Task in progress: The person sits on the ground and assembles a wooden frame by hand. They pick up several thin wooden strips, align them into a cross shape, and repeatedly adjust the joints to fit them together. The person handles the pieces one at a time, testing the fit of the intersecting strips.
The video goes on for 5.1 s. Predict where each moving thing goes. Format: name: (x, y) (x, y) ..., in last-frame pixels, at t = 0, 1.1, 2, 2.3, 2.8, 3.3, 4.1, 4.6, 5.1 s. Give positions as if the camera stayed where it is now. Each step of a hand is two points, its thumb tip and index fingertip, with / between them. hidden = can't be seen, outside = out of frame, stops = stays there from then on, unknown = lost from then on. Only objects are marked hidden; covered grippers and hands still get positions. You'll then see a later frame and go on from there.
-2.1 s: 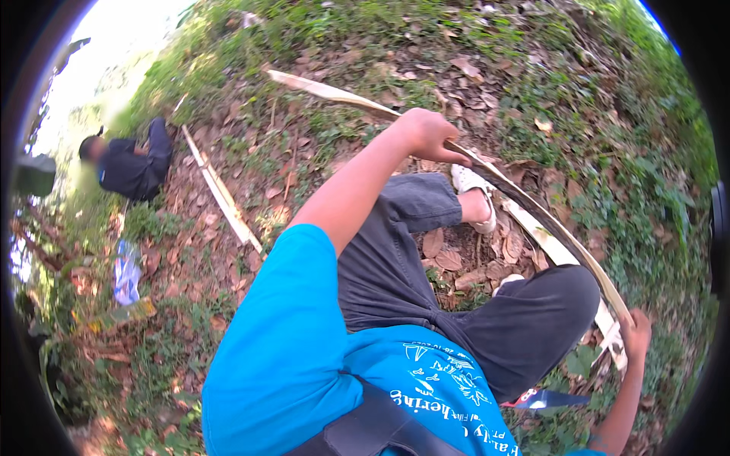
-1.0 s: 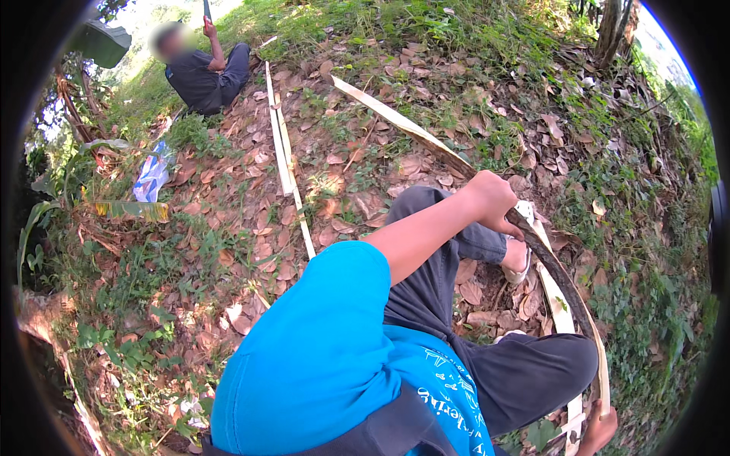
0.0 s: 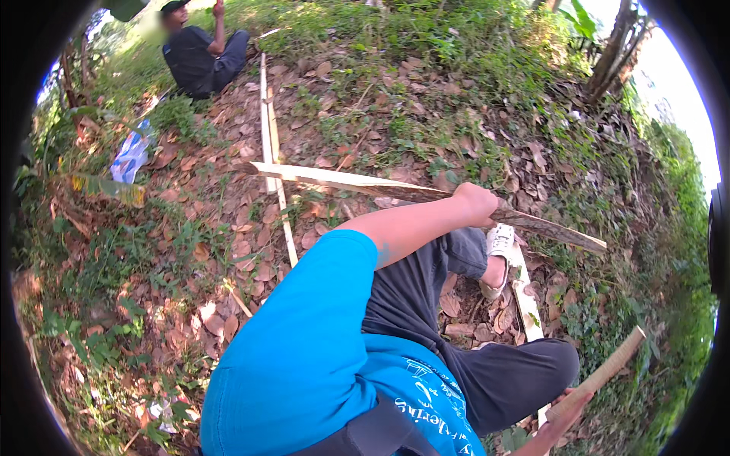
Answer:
long thin wooden strip with bark: (433, 196) (543, 240) (520, 231) (523, 215) (480, 202) stops
short wooden piece with bark edge: (599, 376) (582, 425) (580, 423) (579, 427) (575, 441) (571, 325) (530, 323) (495, 323) (524, 364)
left hand: (493, 229)/(484, 211) (468, 354)/(476, 347) (513, 217)/(526, 220) (512, 194)/(526, 187) (486, 330)/(503, 318) (566, 304)/(579, 262) (515, 255)/(518, 256) (476, 309)/(476, 309) (494, 332)/(496, 329)
right hand: (593, 399)/(573, 392) (561, 442)/(546, 427) (562, 438)/(542, 424) (560, 440)/(542, 426) (564, 454)/(544, 440) (563, 370)/(555, 376) (561, 359)/(557, 351) (580, 433)/(587, 428) (535, 369)/(520, 369)

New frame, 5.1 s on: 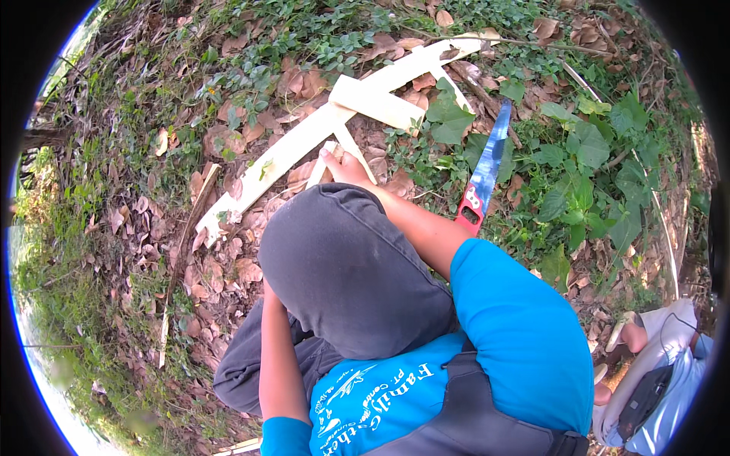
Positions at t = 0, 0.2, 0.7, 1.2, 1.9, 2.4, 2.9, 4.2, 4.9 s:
short wooden piece with bark edge: (318, 171) (310, 198) (278, 167) (276, 172) (218, 195) (266, 181) (289, 212) (276, 183) (281, 189)
short wide wooden slat: (378, 104) (378, 104) (378, 104) (378, 104) (302, 139) (301, 142) (302, 160) (285, 193) (290, 197)
short narrow wooden stick: (354, 150) (354, 150) (346, 143) (357, 164) stops
long wide pale plank: (319, 125) (319, 125) (319, 125) (319, 125) (319, 125) (325, 126) (320, 153) (313, 148) (313, 148)
left hand: (286, 254)/(283, 245) (304, 252)/(302, 246) (268, 202)/(256, 195) (256, 201)/(248, 187) (217, 234)/(206, 228) (267, 216)/(249, 213) (266, 233)/(249, 219) (264, 215)/(249, 209) (255, 225)/(247, 224)
right hand: (321, 151)/(330, 159) (325, 164)/(319, 170) (356, 165)/(364, 148) (388, 180)/(385, 162) (333, 141)/(309, 115) (335, 138)/(307, 114) (343, 150)/(317, 127) (302, 164)/(294, 149) (310, 153)/(308, 141)

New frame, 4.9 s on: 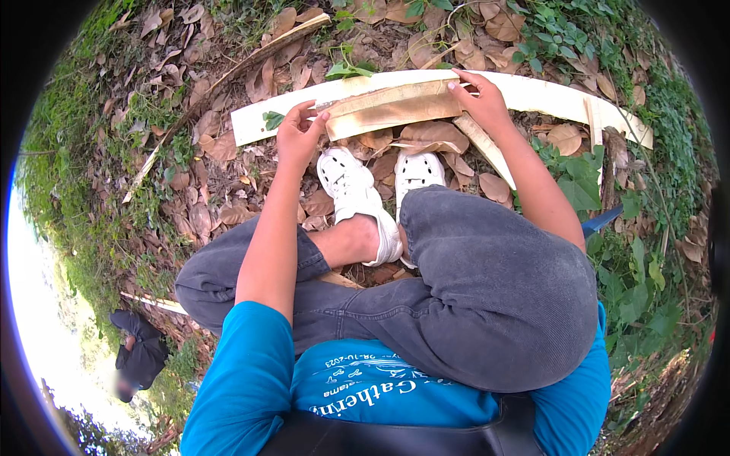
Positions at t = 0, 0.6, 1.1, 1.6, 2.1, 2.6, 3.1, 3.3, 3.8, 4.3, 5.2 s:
short wooden piece with bark edge: (386, 96) (387, 89) (386, 87) (388, 88) (387, 93) (388, 91) (369, 90) (347, 85) stops
short wide wooden slat: (394, 115) (392, 113) (394, 113) (394, 113) (394, 116) (394, 114) (377, 112) (358, 107) stops
left hand: (326, 113)/(315, 103) (320, 104)/(322, 112) (327, 114)/(313, 96) (327, 117)/(318, 100) (326, 121)/(319, 102) (325, 118)/(318, 98) (311, 117)/(302, 101) (294, 117)/(285, 102) (295, 116)/(284, 100) (296, 115)/(285, 100) (301, 118)/(282, 98)
right hand: (449, 87)/(451, 71) (448, 87)/(454, 77) (450, 87)/(456, 69) (451, 93)/(450, 71) (453, 96)/(455, 78) (454, 95)/(456, 76) (438, 91)/(436, 70) (416, 84)/(413, 62) (420, 83)/(413, 63) (420, 81)/(415, 64) (418, 85)/(412, 57)

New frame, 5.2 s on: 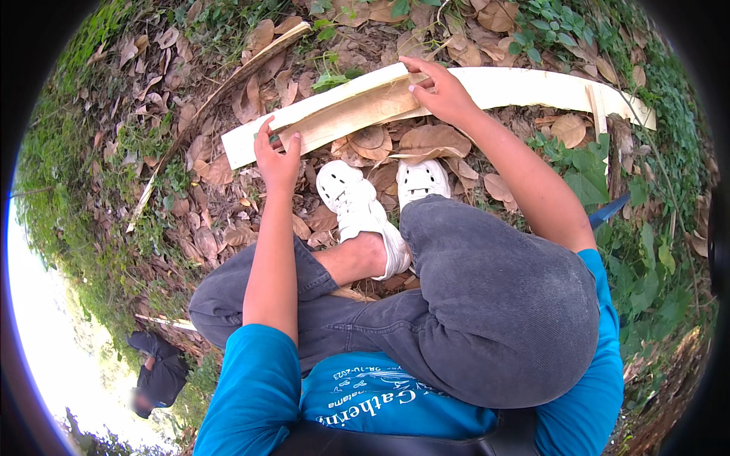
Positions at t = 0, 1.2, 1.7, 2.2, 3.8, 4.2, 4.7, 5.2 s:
short wooden piece with bark edge: (340, 95) (362, 138) (455, 131) (500, 115) (513, 101) (509, 87) hidden hidden
short wide wooden slat: (351, 115) (347, 133) (340, 172) (364, 123) (370, 132) (365, 124) (346, 286) (346, 286)
left hand: (294, 135)/(272, 116) (315, 182)/(283, 140) (307, 183)/(307, 163) (316, 166)/(310, 140) (324, 156)/(309, 109) (321, 149)/(305, 104) (282, 314)/(251, 298) (307, 335)/(307, 332)
right hand: (411, 88)/(402, 59) (427, 101)/(429, 82) (516, 111)/(508, 99) (555, 114)/(552, 111) (566, 110)/(567, 109) (559, 98)/(565, 97) (513, 53)/(516, 44) (473, 3)/outside

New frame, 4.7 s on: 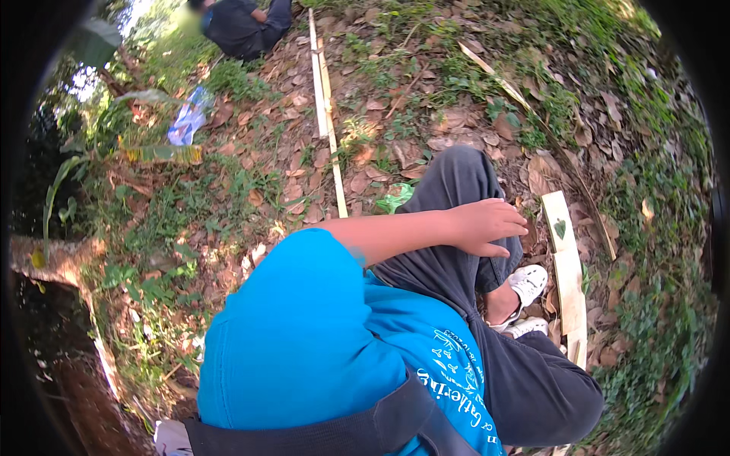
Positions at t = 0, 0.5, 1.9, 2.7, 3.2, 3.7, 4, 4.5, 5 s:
left hand: (504, 255)/(525, 233) (350, 227)/(341, 222) (248, 162)/(238, 160) (327, 140)/(327, 135) (339, 176)/(344, 188) (406, 184)/(413, 175) (376, 172)/(385, 171) (353, 177)/(362, 176) (335, 159)/(354, 156)
right hand: (593, 371)/(594, 372) (627, 347)/(624, 341) (610, 361)/(607, 350) (609, 378)/(606, 368) (614, 372)/(610, 360) (612, 384)/(609, 373) (617, 371)/(614, 359) (619, 364)/(616, 352) (615, 379)/(612, 366)

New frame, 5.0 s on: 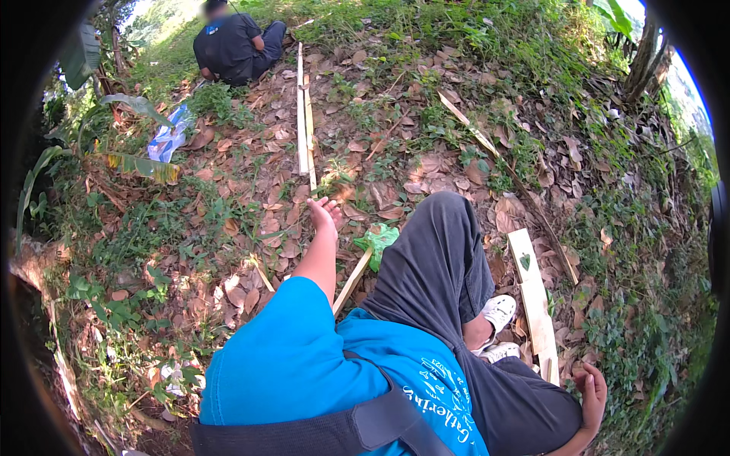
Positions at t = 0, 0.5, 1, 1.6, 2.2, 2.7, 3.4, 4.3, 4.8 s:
medium wooden board with a knot: (351, 283) (351, 283) (351, 283) (310, 272) (277, 224) (297, 241) (289, 273) hidden hidden
left hand: (308, 199)/(326, 197) (318, 218)/(320, 212) (355, 252)/(345, 262) (322, 249)/(332, 250) (289, 154)/(296, 163) (307, 208)/(308, 217) (316, 211)/(306, 202) (501, 241)/(501, 245) (482, 266)/(489, 272)
right hand: (591, 375)/(586, 366) (591, 371)/(586, 362) (592, 372)/(587, 363) (594, 364)/(589, 354) (595, 365)/(588, 356) (593, 366)/(587, 356) (594, 368)/(588, 360) (461, 434)/(463, 431) (453, 436)/(453, 437)

